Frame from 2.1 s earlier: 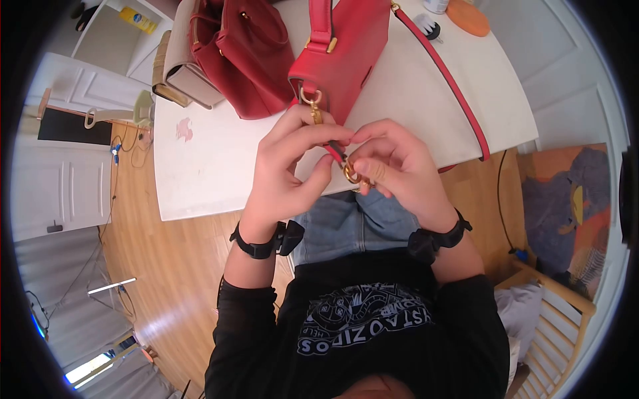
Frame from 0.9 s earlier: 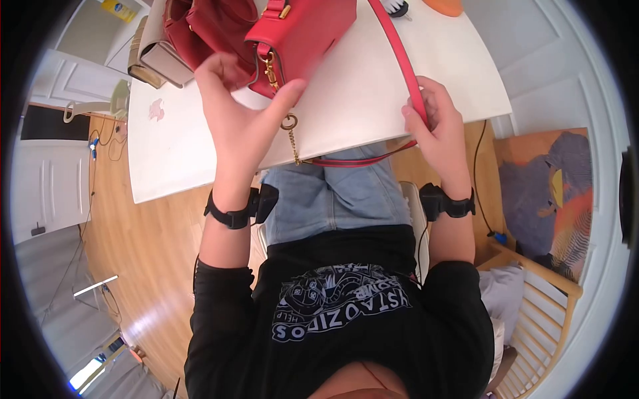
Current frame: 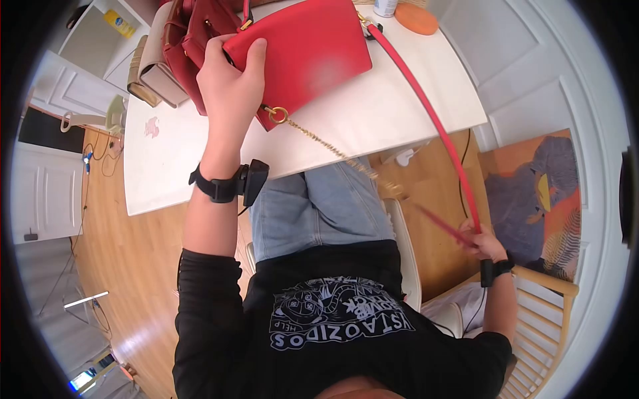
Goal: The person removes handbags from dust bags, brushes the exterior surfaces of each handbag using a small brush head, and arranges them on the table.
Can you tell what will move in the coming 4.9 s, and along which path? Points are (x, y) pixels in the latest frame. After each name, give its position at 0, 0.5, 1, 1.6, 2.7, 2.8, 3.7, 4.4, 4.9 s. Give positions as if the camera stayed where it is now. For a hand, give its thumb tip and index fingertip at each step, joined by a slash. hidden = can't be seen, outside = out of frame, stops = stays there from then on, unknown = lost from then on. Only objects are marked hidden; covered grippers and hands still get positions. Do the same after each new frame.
bright red handbag with gold chain strap: (303, 58) (296, 58) (266, 36) (286, 41) (289, 59) (289, 57) (293, 72) (306, 69) (300, 61)
small black brush head with white bristles: (372, 31) (372, 31) (372, 31) (373, 26) outside outside (322, 42) (344, 21) (342, 47)
left hand: (263, 40)/(240, 39) (251, 37)/(235, 41) (247, 41)/(216, 44) (275, 107)/(224, 76) (252, 119)/(244, 113) (255, 120)/(245, 115) (260, 129)/(252, 120) (273, 133)/(267, 122) (262, 123)/(257, 121)
right hand: (466, 238)/(463, 235) (421, 241)/(417, 242) (455, 197)/(455, 195) (391, 42)/(393, 39) outside outside (356, 52)/(361, 48) (370, 51)/(379, 44) (365, 66)/(371, 62)

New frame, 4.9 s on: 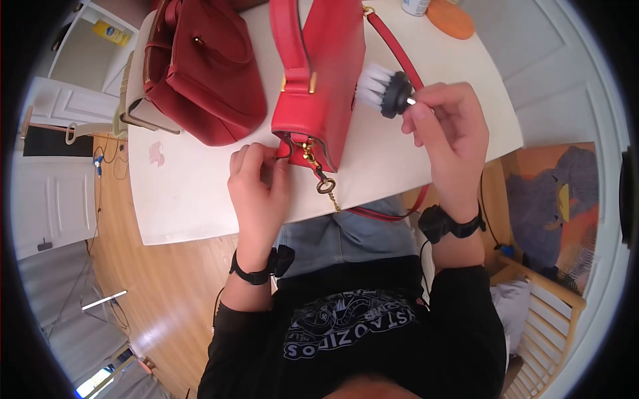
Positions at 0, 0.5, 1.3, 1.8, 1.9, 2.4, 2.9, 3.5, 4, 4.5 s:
bright red handbag with gold chain strap: (321, 85) (327, 87) (326, 85) (322, 90) (320, 89) (316, 102) (317, 96) (317, 96) (317, 96) (324, 90)
small black brush head with white bristles: (387, 92) (407, 113) (359, 154) (348, 76) (335, 98) (273, 128) (312, 153) (323, 147) (329, 134) (279, 91)
left hand: (279, 160)/(273, 159) (278, 162)/(272, 159) (272, 157)/(270, 155) (270, 159)/(265, 155) (270, 159)/(264, 154) (266, 166)/(258, 159) (142, 296)/(106, 272) (265, 296)/(195, 265) (225, 217)/(183, 193) (288, 165)/(269, 139)
right hand: (412, 110)/(419, 104) (420, 124)/(428, 121) (372, 157)/(375, 152) (409, 99)/(410, 87) (388, 109)/(387, 99) (398, 99)/(392, 92) (422, 116)/(414, 110) (409, 120)/(401, 115) (404, 126)/(400, 118) (399, 95)/(403, 87)

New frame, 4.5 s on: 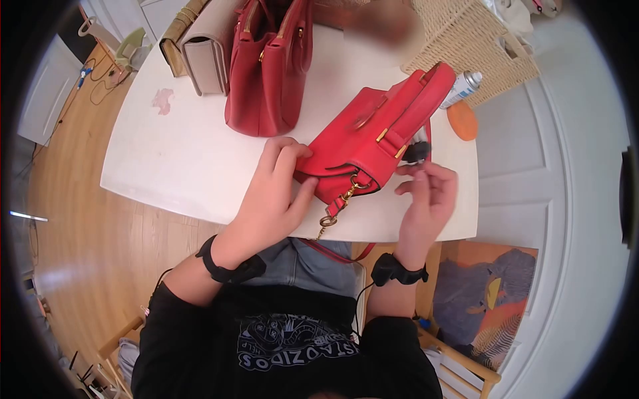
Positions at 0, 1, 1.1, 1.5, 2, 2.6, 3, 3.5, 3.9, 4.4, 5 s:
bright red handbag with gold chain strap: (365, 138) (366, 136) (366, 135) (364, 135) (362, 141) (382, 146) (405, 139) (413, 153) (395, 166) (380, 168) (375, 162)
small black brush head with white bristles: (417, 149) (411, 154) (411, 156) (420, 152) (424, 153) (454, 146) (492, 148) (492, 158) (485, 153) (447, 191) (425, 207)
left hand: (307, 182)/(306, 153) (302, 179)/(303, 152) (302, 179)/(303, 153) (303, 179)/(303, 153) (302, 182)/(306, 161) (332, 209)/(324, 188) (372, 223)/(382, 204) (417, 108)/(427, 70) (361, 137)/(352, 101) (360, 139)/(343, 120) (337, 127)/(317, 135)
right hand: (419, 170)/(424, 165) (413, 176)/(418, 170) (411, 178)/(415, 174) (427, 179)/(430, 175) (427, 180)/(433, 177) (447, 181)/(456, 182) (475, 174)/(486, 175) (471, 185)/(483, 188) (468, 181)/(482, 184) (446, 216)/(459, 217) (431, 224)/(445, 224)

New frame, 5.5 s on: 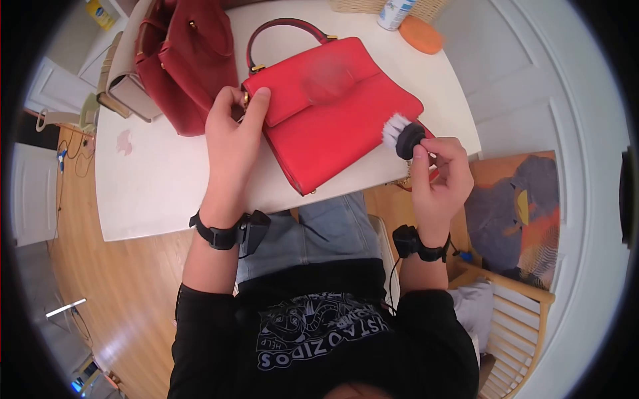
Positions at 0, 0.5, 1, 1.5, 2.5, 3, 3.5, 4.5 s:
small black brush head with white bristles: (404, 137) (425, 142) (384, 161) (355, 157) (417, 117) (439, 117) (423, 115) (438, 113)
left hand: (266, 89)/(251, 109) (266, 93)/(258, 111) (266, 108)/(266, 108) (263, 125)/(266, 108) (255, 129)/(261, 108) stops
right hand: (420, 149)/(428, 143) (438, 150)/(449, 145) (400, 162)/(410, 159) (368, 157)/(376, 151) (430, 122)/(432, 117) (450, 120)/(450, 119) (423, 127)/(431, 128) (451, 124)/(453, 124)

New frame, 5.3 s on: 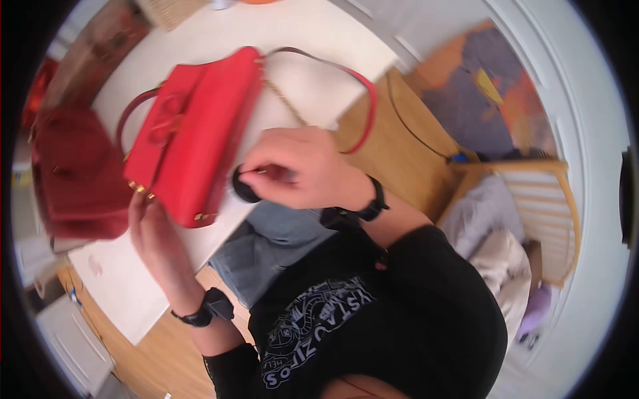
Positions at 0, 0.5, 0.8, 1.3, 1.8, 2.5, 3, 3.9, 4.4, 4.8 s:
bright red handbag with gold chain strap: (192, 135) (194, 134) (193, 133) (193, 134) (187, 138) (190, 136) (190, 133) (199, 141) (212, 142) (59, 196)
small black brush head with white bristles: (245, 184) (235, 193) (258, 129) (270, 86) (264, 81) (280, 59) (275, 62) (321, 19) stops
left hand: (148, 205)/(147, 182) (146, 206)/(146, 182) (146, 204)/(145, 180) (149, 204)/(146, 182) (148, 201)/(147, 181) (148, 204)/(145, 182) (145, 204)/(148, 180) (135, 178)/(147, 169) (148, 166)/(149, 159) unknown
right hand: (252, 176)/(256, 173) (249, 182)/(255, 177) (279, 120)/(283, 118) (293, 85)/(299, 79) (293, 81)/(303, 73) (310, 50)/(324, 44) (300, 54)/(306, 50) (314, 43)/(317, 19) (287, 100)/(286, 69) (260, 192)/(260, 184)

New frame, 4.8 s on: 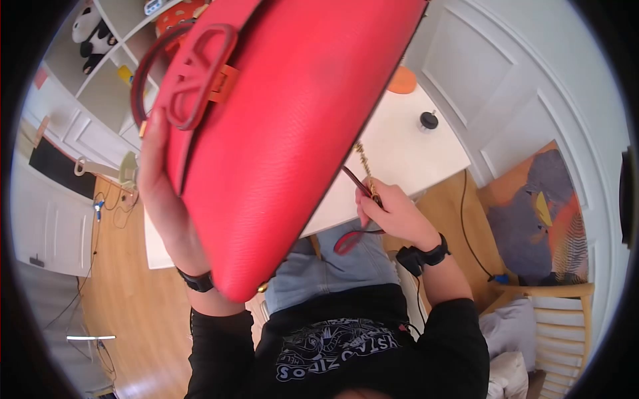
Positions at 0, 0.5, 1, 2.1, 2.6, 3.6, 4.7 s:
bright red handbag with gold chain strap: (280, 120) (80, 194) (126, 243) (300, 324) (256, 264) (179, 173) hidden
left hand: (156, 115)/(182, 84) (58, 239)/(61, 218) (104, 265)/(105, 244) (257, 305)/(244, 273) (198, 265)/(199, 238) (94, 205)/(104, 173) unknown
right hand: (361, 206)/(361, 203) (375, 253)/(374, 255) (449, 209)/(444, 214) (209, 105)/(208, 130) (291, 141)/(269, 146) (284, 290)/(280, 286) unknown

